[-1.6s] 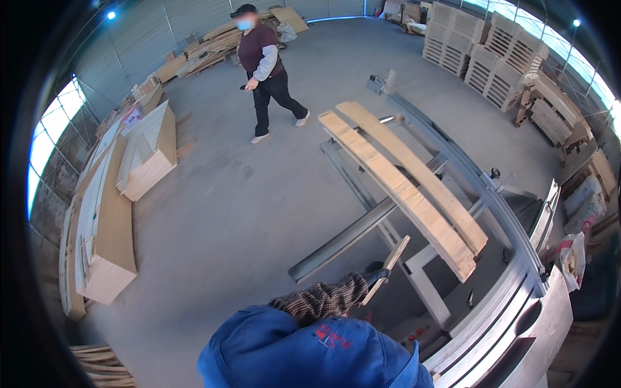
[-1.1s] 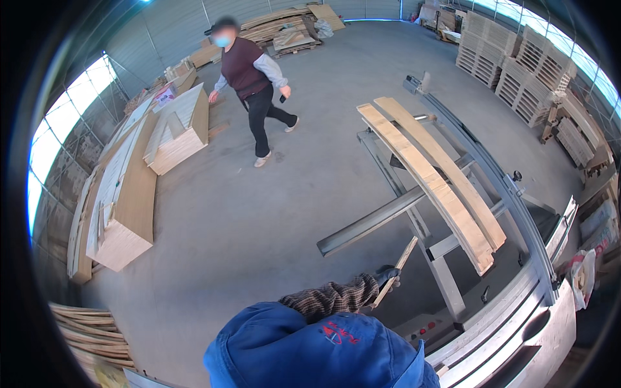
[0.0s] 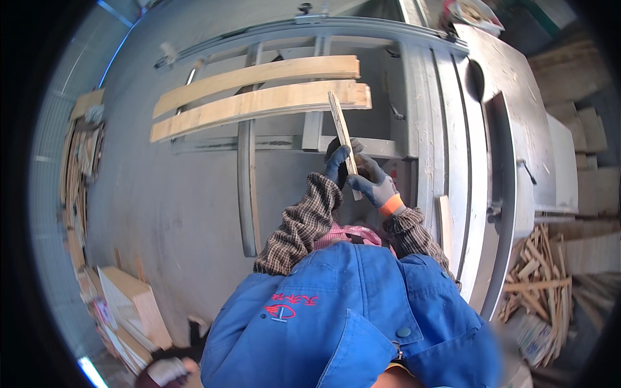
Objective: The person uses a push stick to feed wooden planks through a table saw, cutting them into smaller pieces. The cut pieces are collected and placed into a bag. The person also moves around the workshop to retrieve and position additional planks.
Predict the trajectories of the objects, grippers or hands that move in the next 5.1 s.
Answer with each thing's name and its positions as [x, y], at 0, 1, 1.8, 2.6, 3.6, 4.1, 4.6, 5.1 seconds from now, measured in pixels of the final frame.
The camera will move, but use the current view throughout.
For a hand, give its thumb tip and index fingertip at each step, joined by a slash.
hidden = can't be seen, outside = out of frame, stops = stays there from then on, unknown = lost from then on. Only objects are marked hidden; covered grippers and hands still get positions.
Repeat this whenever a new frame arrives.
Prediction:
short pale plywood piece with dark marks: [344, 144] [408, 172] [477, 241] [486, 256] [489, 260] [513, 236] [478, 245] [462, 256]
left hand: [344, 146]/[350, 140] [402, 175]/[409, 165] [475, 240]/[476, 230] [484, 259]/[485, 246] [481, 275]/[490, 260] [513, 246]/[510, 238] [478, 252]/[475, 247] [461, 259]/[460, 263]
right hand: [351, 178]/[356, 156] [410, 175]/[426, 165] [489, 249]/[495, 238] [498, 262]/[503, 256] [500, 262]/[500, 257] [459, 277]/[464, 271] [461, 289]/[457, 287] [442, 283]/[438, 276]

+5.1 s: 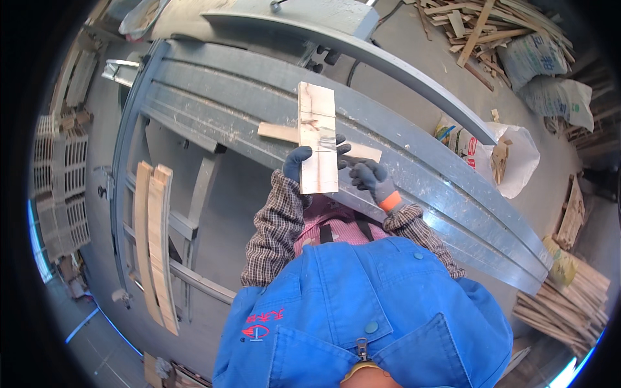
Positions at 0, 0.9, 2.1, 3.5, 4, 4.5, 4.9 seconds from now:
short pale plywood piece with dark marks: [318, 138] [326, 243] [389, 240] [417, 296] [409, 277] [428, 359] [430, 339]
left hand: [309, 149]/[339, 136] [323, 260]/[322, 242] [359, 252]/[366, 245] [433, 292]/[431, 281] [412, 275]/[409, 270] [440, 355]/[437, 349] [440, 352]/[439, 346]
right hand: [357, 166]/[351, 163] [350, 264]/[348, 251] [417, 258]/[412, 247] [435, 280]/[432, 275] [390, 197]/[392, 195] [403, 238]/[402, 233] [368, 260]/[369, 255]

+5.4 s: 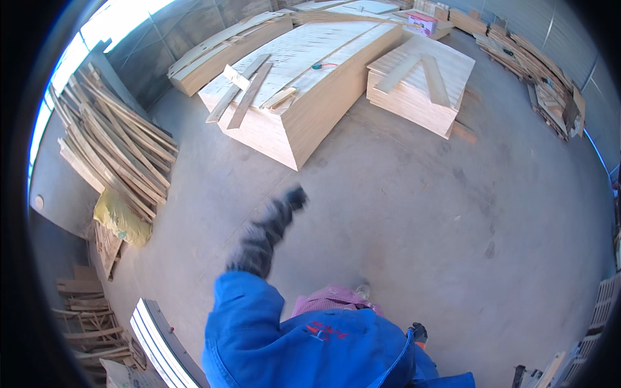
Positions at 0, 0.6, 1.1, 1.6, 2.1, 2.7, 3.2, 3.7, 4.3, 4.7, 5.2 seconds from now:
left hand: [299, 191]/[299, 194] [329, 254]/[323, 256] [361, 274]/[356, 274] [355, 342]/[352, 339] [375, 373]/[371, 370] outside outside outside outside outside outside
right hand: [414, 325]/[412, 324] [315, 373]/[312, 371] [276, 352]/[276, 354] outside outside outside outside outside outside outside outside

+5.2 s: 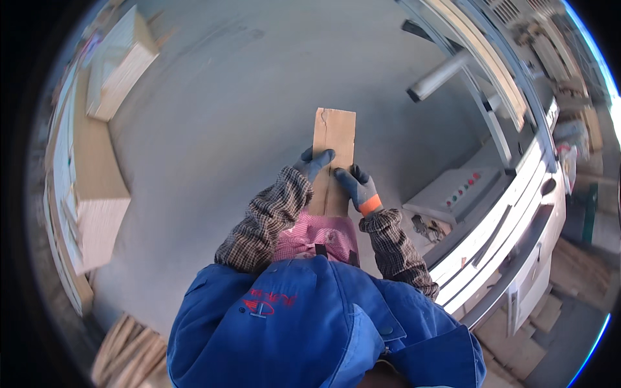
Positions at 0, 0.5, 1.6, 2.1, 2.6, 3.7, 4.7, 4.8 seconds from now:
short cracked brown veneer piece: [333, 161] [244, 197] [276, 276] [256, 279] [143, 235] [112, 201] hidden hidden
left hand: [333, 153]/[333, 147] [240, 184]/[245, 176] [257, 269]/[250, 254] [223, 269]/[236, 248] [150, 232]/[163, 232] [263, 267]/[268, 268] [435, 221]/[426, 219] [442, 218]/[433, 217]
right hand: [338, 174]/[335, 170] [257, 191]/[253, 185] [262, 257]/[252, 252] [242, 260]/[239, 257] [145, 227]/[146, 220] [124, 180]/[129, 181] [339, 318]/[335, 314] [357, 323]/[354, 318]

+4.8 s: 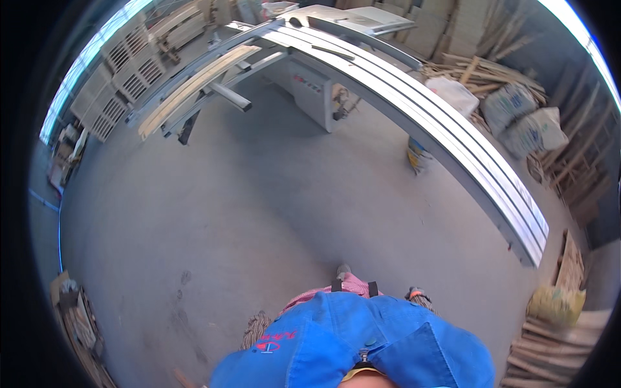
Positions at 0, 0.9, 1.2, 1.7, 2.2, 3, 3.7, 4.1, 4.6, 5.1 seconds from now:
left hand: [266, 299]/[271, 304] [232, 142]/[234, 148] [234, 108]/[223, 115] [234, 111]/[221, 119] [233, 105]/[222, 112] [230, 110]/[217, 116] [229, 105]/[215, 114] [231, 101]/[217, 113] [240, 140]/[237, 144] [165, 236]/[174, 244]
right hand: [409, 287]/[406, 290] [321, 111]/[326, 109] [302, 88]/[307, 86] [304, 90]/[310, 87] [319, 91]/[313, 81] [307, 97]/[312, 92] [326, 109]/[333, 114] [346, 128]/[350, 133] [307, 114]/[310, 115] [222, 162]/[227, 163]

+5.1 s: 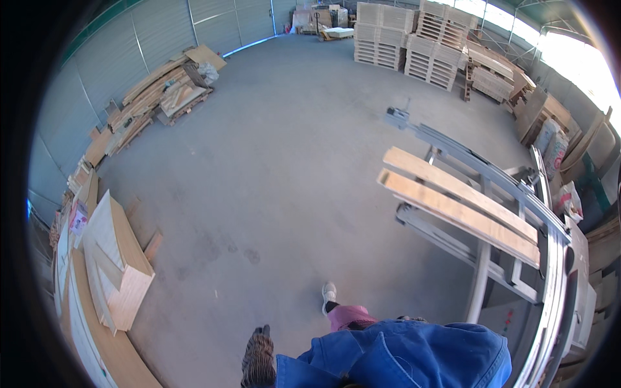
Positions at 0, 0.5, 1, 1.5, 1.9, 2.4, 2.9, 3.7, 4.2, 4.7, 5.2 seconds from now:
long tan plywood strip with chipped edge: hidden hidden hidden hidden [431, 147] [431, 147] [431, 147] [445, 166] [462, 133] [452, 145] [415, 167]
long pale plywood strip: [468, 192] [468, 192] [468, 192] [468, 192] [468, 192] [468, 192] [468, 192] [452, 202] [463, 182] [500, 165] [500, 165]
left hand: [266, 316]/[263, 319] [252, 227]/[251, 235] [267, 153]/[265, 158] [317, 115]/[316, 119] [314, 107]/[311, 111] [368, 87]/[366, 90] [400, 71]/[401, 72] [394, 164]/[398, 171] [411, 134]/[417, 135] [395, 136]/[407, 140] [455, 154]/[459, 181]
right hand: [382, 317]/[383, 321] [337, 223]/[336, 222] [357, 274]/[358, 281] [344, 208]/[344, 215] [352, 158]/[354, 163] [367, 139]/[368, 143] [346, 176]/[341, 184] [390, 170]/[396, 192] [407, 161]/[414, 174] [424, 159]/[433, 171] [339, 166]/[357, 184]

